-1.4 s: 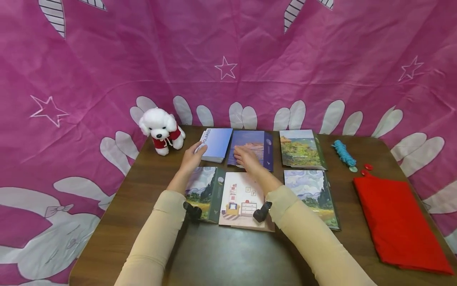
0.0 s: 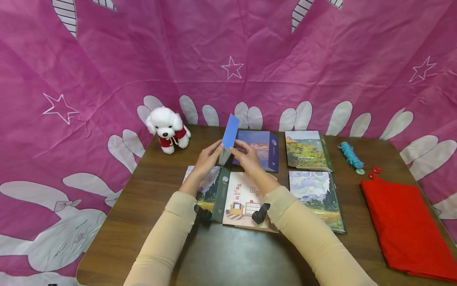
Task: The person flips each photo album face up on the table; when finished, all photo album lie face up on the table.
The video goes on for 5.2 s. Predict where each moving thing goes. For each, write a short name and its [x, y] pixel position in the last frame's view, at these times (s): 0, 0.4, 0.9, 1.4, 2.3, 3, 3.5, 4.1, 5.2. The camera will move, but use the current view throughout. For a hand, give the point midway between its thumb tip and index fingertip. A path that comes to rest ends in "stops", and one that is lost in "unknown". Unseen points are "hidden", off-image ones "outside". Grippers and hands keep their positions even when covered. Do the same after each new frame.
light blue Polaroid photo album: [228, 139] [224, 138] [218, 146] stops
purple seascape photo album: [257, 149] [257, 149] [257, 149] [257, 149] [257, 150] [262, 146] [271, 144] [269, 141] [262, 150]
left hand: [221, 142] [211, 142] [199, 145] [213, 142] [243, 148] [254, 152] [264, 149] [259, 139] [247, 145]
right hand: [230, 144] [223, 147] [224, 151] [243, 144] [276, 150] [279, 145] [285, 138] [275, 138] [276, 150]

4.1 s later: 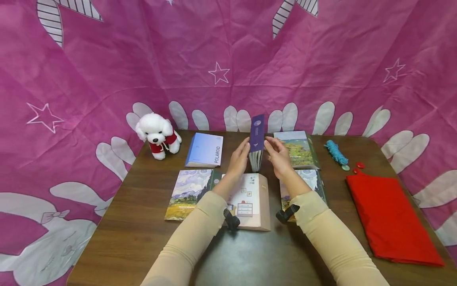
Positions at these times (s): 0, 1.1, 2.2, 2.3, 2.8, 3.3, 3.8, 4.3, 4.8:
purple seascape photo album: [257, 142] [251, 151] stops
green hillside painting photo album: [296, 149] [296, 149] [296, 149] [296, 149] [296, 149] [300, 143] [305, 141] [295, 143] [298, 150]
left hand: [248, 140] [236, 147] [288, 154] [290, 155] [294, 160] [296, 157] [299, 149] [289, 141] [287, 146]
right hand: [263, 139] [265, 151] [319, 150] [320, 152] [318, 150] [320, 144] [314, 137] [301, 147] [310, 153]

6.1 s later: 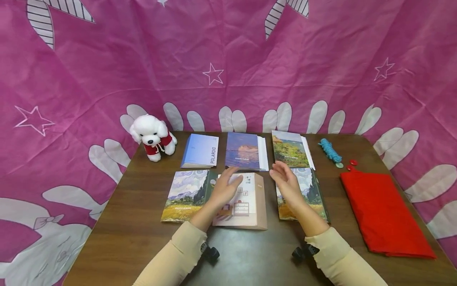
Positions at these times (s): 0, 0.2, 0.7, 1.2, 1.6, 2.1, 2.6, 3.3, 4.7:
wheat field painting photo album: [188, 195] [188, 195] [188, 195] [191, 197] [190, 197] [197, 196] [213, 191] [208, 185] [196, 192]
cream photo album with room illustration: [240, 200] [240, 200] [240, 200] [240, 200] [247, 200] [249, 200] [256, 199] stops
left hand: [238, 171] [230, 174] [205, 177] [175, 183] [170, 186] [183, 187] [201, 188] [197, 177] [181, 177]
right hand: [271, 167] [260, 170] [229, 177] [201, 187] [208, 189] [216, 187] [229, 180] [216, 176] [223, 184]

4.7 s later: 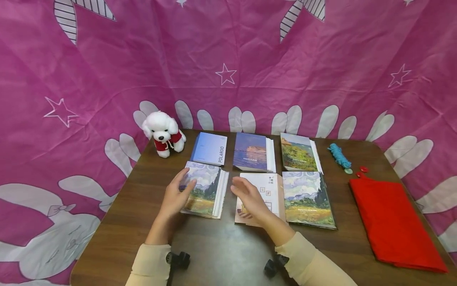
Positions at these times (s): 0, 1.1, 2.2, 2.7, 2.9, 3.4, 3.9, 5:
cream photo album with room illustration: [261, 199] [255, 197] [271, 190] [271, 188] [259, 187] [255, 196] stops
left hand: [190, 175] [238, 196] [258, 191] [257, 186] [250, 181] [237, 188] [238, 187] [288, 191]
right hand: [230, 183] [267, 186] [284, 178] [280, 177] [272, 180] [267, 184] [270, 183] [329, 178]

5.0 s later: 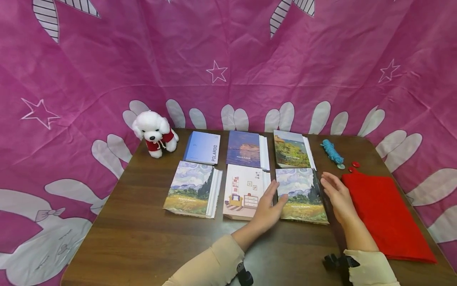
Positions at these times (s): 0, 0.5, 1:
wheat field painting photo album: [301, 195] [304, 195] [322, 193]
left hand: [282, 188] [292, 194] [309, 197]
right hand: [322, 175] [326, 181] [334, 174]

